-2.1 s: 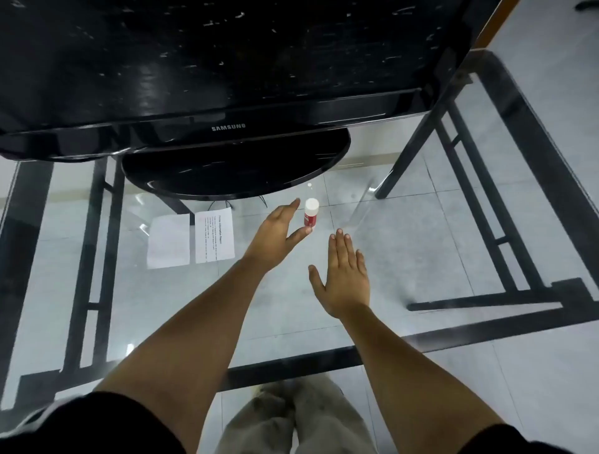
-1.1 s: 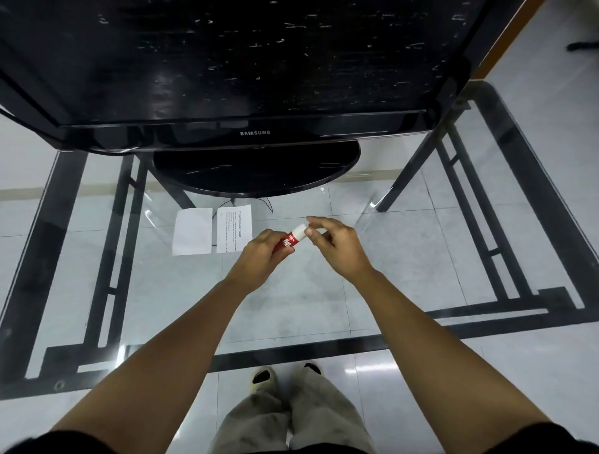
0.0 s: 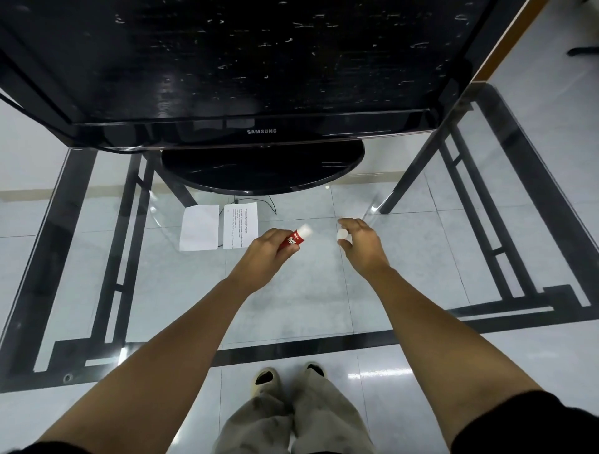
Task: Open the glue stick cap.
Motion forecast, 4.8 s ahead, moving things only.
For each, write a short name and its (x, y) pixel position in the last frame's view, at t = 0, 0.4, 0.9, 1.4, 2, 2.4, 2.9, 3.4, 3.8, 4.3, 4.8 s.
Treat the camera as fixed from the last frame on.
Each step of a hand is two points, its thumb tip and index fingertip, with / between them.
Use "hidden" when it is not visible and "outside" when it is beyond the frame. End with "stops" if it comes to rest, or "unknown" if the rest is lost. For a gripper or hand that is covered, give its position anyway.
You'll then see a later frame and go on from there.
red and white glue stick: (295, 239) (292, 236) (290, 229) (302, 239) (301, 230) (302, 226) (298, 221) (293, 220) (293, 219) (293, 216) (293, 213)
left hand: (295, 244)/(293, 235) (292, 244)/(290, 233) (290, 242)/(283, 230) (302, 252)/(296, 235) (284, 244)/(295, 239) (292, 245)/(288, 235) (285, 244)/(278, 234) (281, 242)/(274, 235) (278, 242)/(274, 237) (275, 237)/(277, 234) (274, 232)/(280, 228)
right hand: (343, 240)/(341, 221) (342, 246)/(341, 221) (315, 229)/(315, 219) (305, 234)/(303, 237) (307, 222)/(301, 221) (308, 217)/(302, 221) (305, 213)/(297, 211) (300, 213)/(294, 210) (300, 212)/(293, 210) (301, 208)/(292, 209) (299, 205)/(291, 207)

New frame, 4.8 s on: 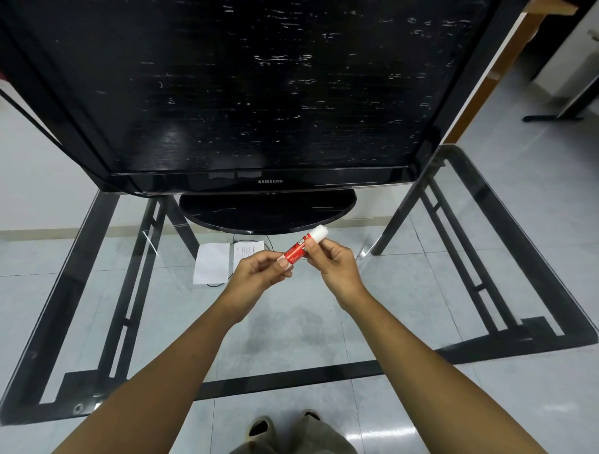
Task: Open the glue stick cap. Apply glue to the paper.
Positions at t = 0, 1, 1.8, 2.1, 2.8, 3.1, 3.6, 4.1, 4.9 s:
red and white glue stick: (301, 247) (299, 245) (248, 244) (203, 243) (201, 245) (233, 258) (254, 275) (274, 292) (278, 277)
printed paper slip: (246, 252) (246, 252) (246, 252) (246, 252) (248, 257) (278, 279) (285, 283) stops
left hand: (286, 262)/(291, 260) (289, 261)/(290, 252) (239, 259)/(247, 250) (199, 257)/(207, 248) (195, 259)/(203, 249) (221, 268)/(226, 258) (260, 281)/(258, 271) (279, 300)/(279, 292) (282, 285)/(275, 278)
right hand: (306, 240)/(300, 243) (302, 241)/(294, 243) (273, 245)/(277, 236) (265, 257)/(271, 251) (262, 272)/(264, 257) (290, 289)/(288, 273) (294, 297)/(294, 275) stops

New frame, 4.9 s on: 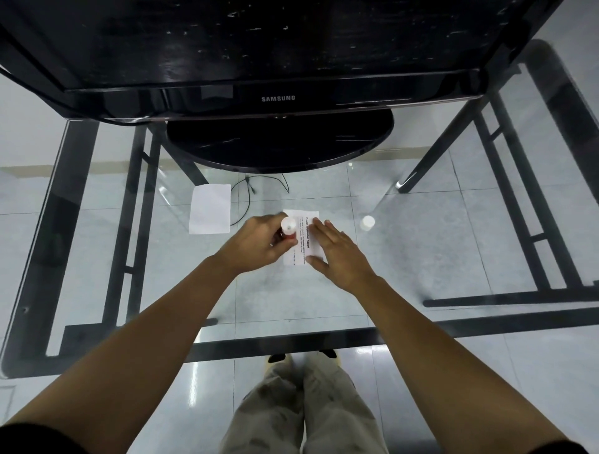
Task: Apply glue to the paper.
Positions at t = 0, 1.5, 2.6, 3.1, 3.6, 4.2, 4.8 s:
red and white glue stick: (289, 229) (286, 203) (294, 203) (297, 211) (302, 213) (303, 205) (302, 197)
left hand: (294, 239)/(286, 230) (295, 219)/(285, 210) (300, 211)/(289, 203) (305, 219)/(294, 211) (309, 225)/(300, 215) (311, 215)/(301, 207) (311, 207)/(300, 199)
right hand: (308, 255)/(312, 223) (308, 256)/(312, 223) (307, 256)/(315, 221) (307, 257)/(316, 220) (308, 256)/(324, 219) stops

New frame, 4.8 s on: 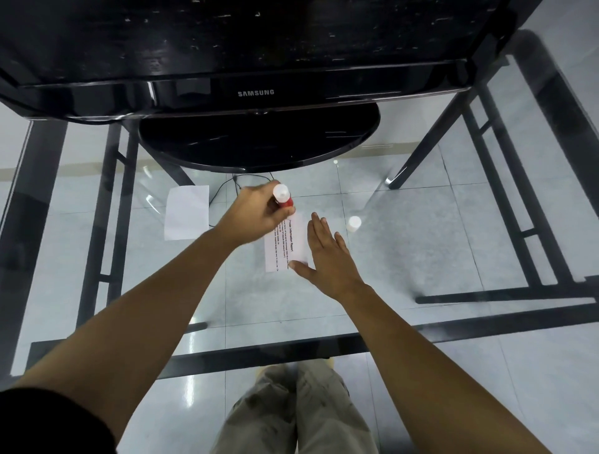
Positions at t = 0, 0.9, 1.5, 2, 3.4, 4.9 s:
red and white glue stick: (284, 198) (293, 225) (284, 222) (286, 209) (279, 233) (250, 213)
left hand: (293, 208)/(282, 200) (300, 233)/(291, 224) (292, 233)/(283, 223) (296, 220)/(287, 210) (288, 248)/(280, 236) (243, 219)/(237, 223)
right hand: (291, 260)/(311, 219) (291, 260)/(310, 219) (291, 260)/(311, 219) (291, 261)/(311, 220) (291, 260)/(310, 219) (293, 262)/(302, 234)

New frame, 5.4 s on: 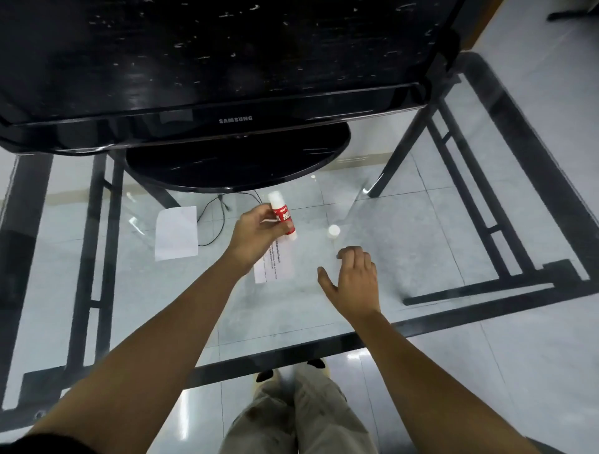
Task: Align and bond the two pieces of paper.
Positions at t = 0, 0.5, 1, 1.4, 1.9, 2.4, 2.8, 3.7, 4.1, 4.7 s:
red and white glue stick: (282, 214) (318, 211) stops
printed paper slip: (274, 259) (274, 259) (274, 259) (274, 259) (268, 251) (271, 252) (273, 253) (271, 234) (253, 236) (237, 251)
blank white paper slip: (177, 232) (177, 232) (177, 232) (177, 232) (175, 231) (180, 235) (202, 242) (235, 259) (237, 266) hidden
left hand: (292, 223)/(286, 212) (321, 222)/(318, 208) (313, 229)/(309, 204) (233, 240)/(232, 227) (196, 260)/(198, 248) (174, 246)/(164, 237) (192, 250)/(189, 239) (241, 228)/(244, 234) (248, 228)/(245, 243) (226, 241)/(225, 241)
right hand: (321, 268)/(338, 256) (329, 266)/(355, 234) (329, 265)/(354, 235) (281, 273)/(296, 253) (266, 271)/(292, 246) (273, 272)/(291, 244) (276, 274)/(291, 246) (288, 253)/(288, 238) (261, 267)/(264, 251) (255, 251)/(259, 243)

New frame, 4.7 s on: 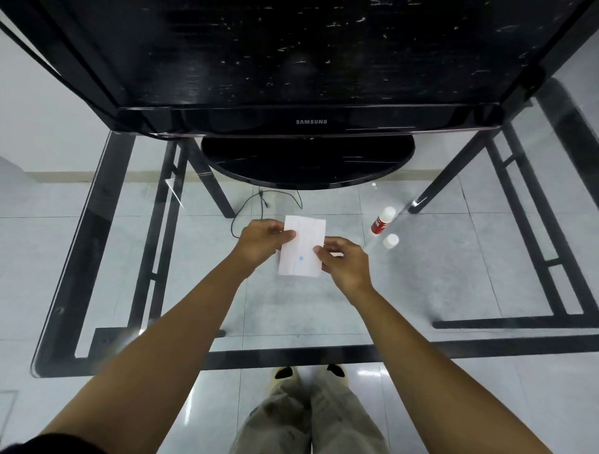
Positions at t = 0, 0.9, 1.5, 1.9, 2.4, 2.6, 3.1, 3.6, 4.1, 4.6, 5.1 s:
left hand: (292, 235)/(290, 235) (277, 246)/(280, 241) (276, 243)/(278, 231) (275, 243)/(278, 232) (276, 243)/(279, 237) (276, 242)/(278, 233) (276, 242)/(280, 236) (274, 242)/(276, 230) (275, 241)/(277, 231) (280, 244)/(278, 232) (281, 244)/(278, 232)
right hand: (316, 248)/(319, 241) (314, 248)/(318, 236) (313, 247)/(317, 235) (313, 247)/(318, 235) (313, 245)/(316, 235) (313, 245)/(317, 234) (313, 244)/(318, 233) (312, 243)/(318, 233) (313, 244)/(318, 233) (313, 244)/(318, 234) (314, 244)/(320, 223)

